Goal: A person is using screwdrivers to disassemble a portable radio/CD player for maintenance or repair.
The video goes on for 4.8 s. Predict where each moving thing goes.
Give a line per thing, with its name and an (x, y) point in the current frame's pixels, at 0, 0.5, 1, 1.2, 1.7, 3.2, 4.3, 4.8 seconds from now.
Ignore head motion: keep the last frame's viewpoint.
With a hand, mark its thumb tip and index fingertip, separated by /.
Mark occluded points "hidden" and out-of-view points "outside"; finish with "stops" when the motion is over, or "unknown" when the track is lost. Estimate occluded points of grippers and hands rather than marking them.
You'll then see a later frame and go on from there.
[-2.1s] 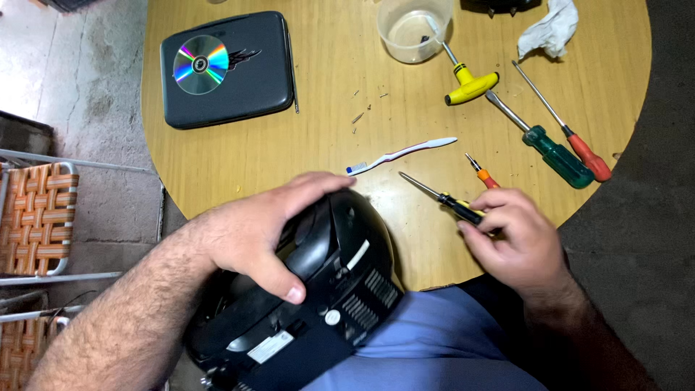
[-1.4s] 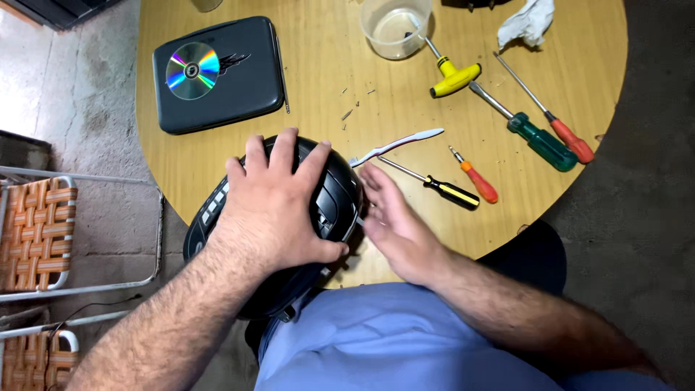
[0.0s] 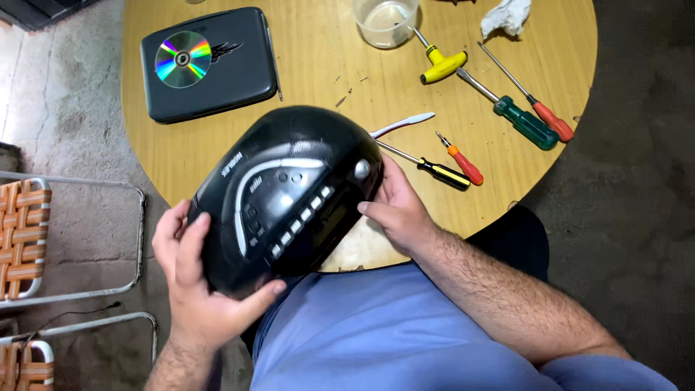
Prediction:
black portable radio/CD player: (285, 201) (260, 197) (260, 198) (262, 201) (267, 209) (311, 244) (345, 278) (328, 277)
left hand: (282, 287)/(203, 219) (194, 220)/(179, 181) (194, 228)/(192, 185) (186, 226)/(195, 189) (248, 318)/(163, 210) (186, 231)/(263, 193) (223, 259)/(275, 217) (203, 277)/(264, 221)
right hand: (360, 207)/(367, 147) (393, 172)/(377, 148) (343, 219)/(341, 174) (345, 221)/(350, 185) (337, 228)/(349, 184) (418, 284)/(429, 257) (472, 267)/(431, 200) (487, 153)/(466, 148)

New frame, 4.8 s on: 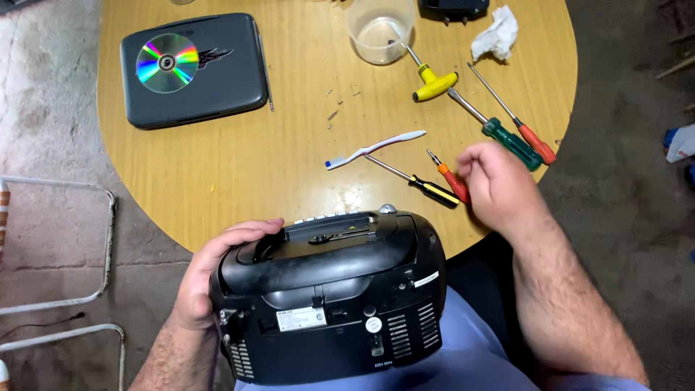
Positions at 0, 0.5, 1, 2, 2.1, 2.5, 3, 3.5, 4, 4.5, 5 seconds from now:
black portable radio/CD player: (329, 296) (321, 296) (319, 292) (322, 302) (323, 302) (316, 307) (313, 304) (314, 305) (310, 304) (310, 304) (320, 301)
small metal screw: (329, 125) (329, 125) (329, 125) hidden hidden hidden (409, 309) hidden hidden hidden (412, 282)
left hand: (198, 302)/(261, 236) (188, 309)/(256, 235) (189, 302)/(257, 221) (186, 303)/(266, 226) (184, 307)/(265, 227) (184, 296)/(259, 232) (196, 293)/(267, 229) (194, 296)/(266, 231) (193, 292)/(266, 228) (195, 293)/(266, 228) (202, 281)/(275, 225)
right hand: (482, 168)/(461, 163) (448, 136)/(440, 134) (410, 127)/(407, 121) (328, 129)/(330, 123) (328, 129)/(331, 127) (336, 100)/(335, 101) (417, 319)/(416, 314) (408, 311)/(403, 306) (409, 296)/(406, 293) (409, 296)/(407, 289) (419, 292)/(430, 278)

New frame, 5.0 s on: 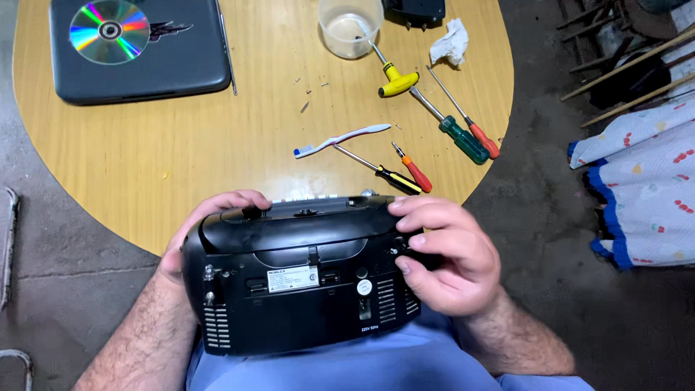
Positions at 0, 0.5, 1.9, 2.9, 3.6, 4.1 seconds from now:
black portable radio/CD player: (304, 276) (306, 285) (294, 269) (328, 283) (324, 285) (320, 286)
small orange and red screwdriver: (414, 169) (414, 169) (487, 171) (487, 276) (475, 283) (462, 290)
small metal screw: (394, 252) (389, 259) (381, 236) (413, 252) (406, 258) (403, 257)
left hand: (168, 262)/(247, 205) (276, 196)/(298, 195) (251, 222)/(339, 192) (278, 339)/(350, 238) (281, 332)/(336, 258) (279, 331)/(335, 260)
right hand: (402, 260)/(416, 243) (400, 265)/(398, 226) (486, 185)/(513, 165) (476, 292)/(532, 285) (472, 298)/(519, 292) (444, 313)/(499, 313)

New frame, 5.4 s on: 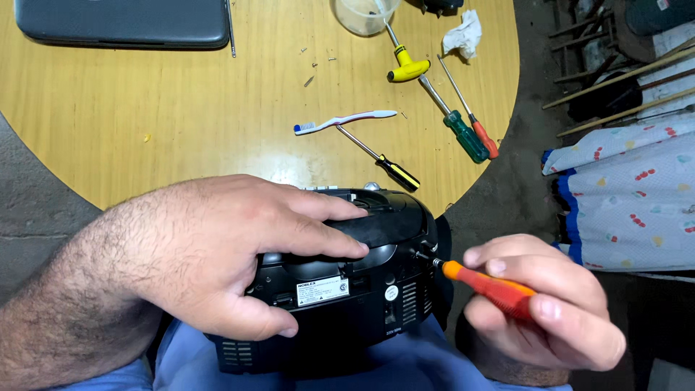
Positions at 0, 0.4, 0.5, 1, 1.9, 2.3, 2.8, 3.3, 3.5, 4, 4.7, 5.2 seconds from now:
black portable radio/CD player: (324, 282) (324, 280) (324, 282) (327, 281) (334, 278) (334, 281) (336, 282) (338, 278) (338, 280) (340, 283) (345, 288) (338, 276)
small orange and red screwdriver: (485, 285) (476, 273) (473, 263) (476, 296) (491, 273) (485, 277) (485, 285) (488, 281) (491, 283) (482, 302) (489, 291) (473, 294)
small metal screw: (419, 254) (417, 248) (420, 254) (423, 251) (432, 245) hidden hidden hidden hidden hidden hidden hidden
left hand: (287, 327)/(363, 249) (285, 320)/(360, 242) (284, 324)/(363, 247) (287, 325)/(360, 246) (287, 322)/(365, 243) (287, 329)/(369, 249) (287, 329)/(367, 249) (290, 325)/(367, 241) (288, 325)/(366, 244) (289, 332)/(370, 252) (300, 340)/(378, 264) (284, 328)/(365, 239)
right hand: (471, 314)/(549, 315) (473, 316)/(503, 293) (491, 301)/(512, 270) (467, 322)/(519, 336) (530, 335)/(549, 297) (523, 332)/(520, 302) (477, 307)/(500, 297) (468, 323)/(515, 308) (503, 308)/(520, 305) (489, 319)/(470, 289) (462, 308)/(516, 315) (478, 318)/(466, 273)

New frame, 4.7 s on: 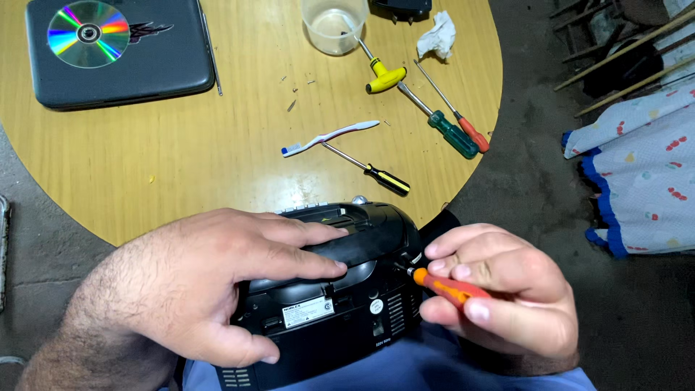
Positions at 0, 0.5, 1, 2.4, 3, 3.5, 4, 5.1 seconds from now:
small orange and red screwdriver: (447, 288) (437, 292) (439, 290) (442, 313) (444, 281) (434, 288) stops
left hand: (274, 352)/(343, 272) (264, 341)/(331, 250) (269, 354)/(337, 268) (276, 361)/(345, 269) (264, 360)/(334, 268) (267, 355)/(337, 261) (265, 361)/(326, 255) (269, 362)/(336, 253)
right hand: (427, 307)/(469, 309) (445, 315)/(426, 272) (431, 298)/(417, 273) (432, 348)/(427, 295) (456, 306)/(442, 296) (415, 293)/(448, 301) (458, 304)/(440, 293) (425, 295)/(440, 282)

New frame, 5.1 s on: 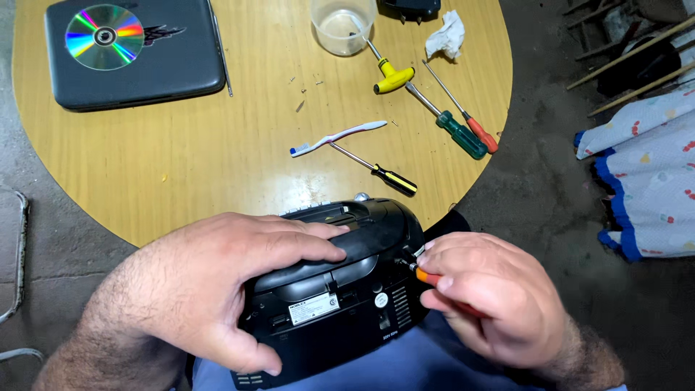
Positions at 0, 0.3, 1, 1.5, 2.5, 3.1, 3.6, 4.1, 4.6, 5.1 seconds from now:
black portable radio/CD player: (320, 296) (316, 293) (303, 286) (307, 288) (289, 283) (279, 282) (300, 285) (285, 282) (287, 284) (291, 288)
small orange and red screwdriver: (440, 286) (543, 301) (423, 223) (419, 231) (294, 77) (298, 65) (294, 275) (284, 255) (283, 280) (289, 275)
left hand: (275, 360)/(341, 254) (305, 339)/(284, 265) (254, 328)/(246, 243) (256, 344)/(248, 243) (256, 337)/(233, 230) (259, 328)/(239, 235) (276, 306)/(249, 223) (268, 306)/(236, 222) (273, 306)/(240, 222) (272, 313)/(245, 225)
right hand: (429, 297)/(445, 284) (504, 319)/(547, 317) (406, 251)/(392, 218) (409, 305)/(380, 212) (296, 83)/(297, 81) (293, 75)/(292, 76) (274, 278)/(262, 283) (277, 253)/(255, 276) (253, 285)/(269, 278) (279, 267)/(262, 279)

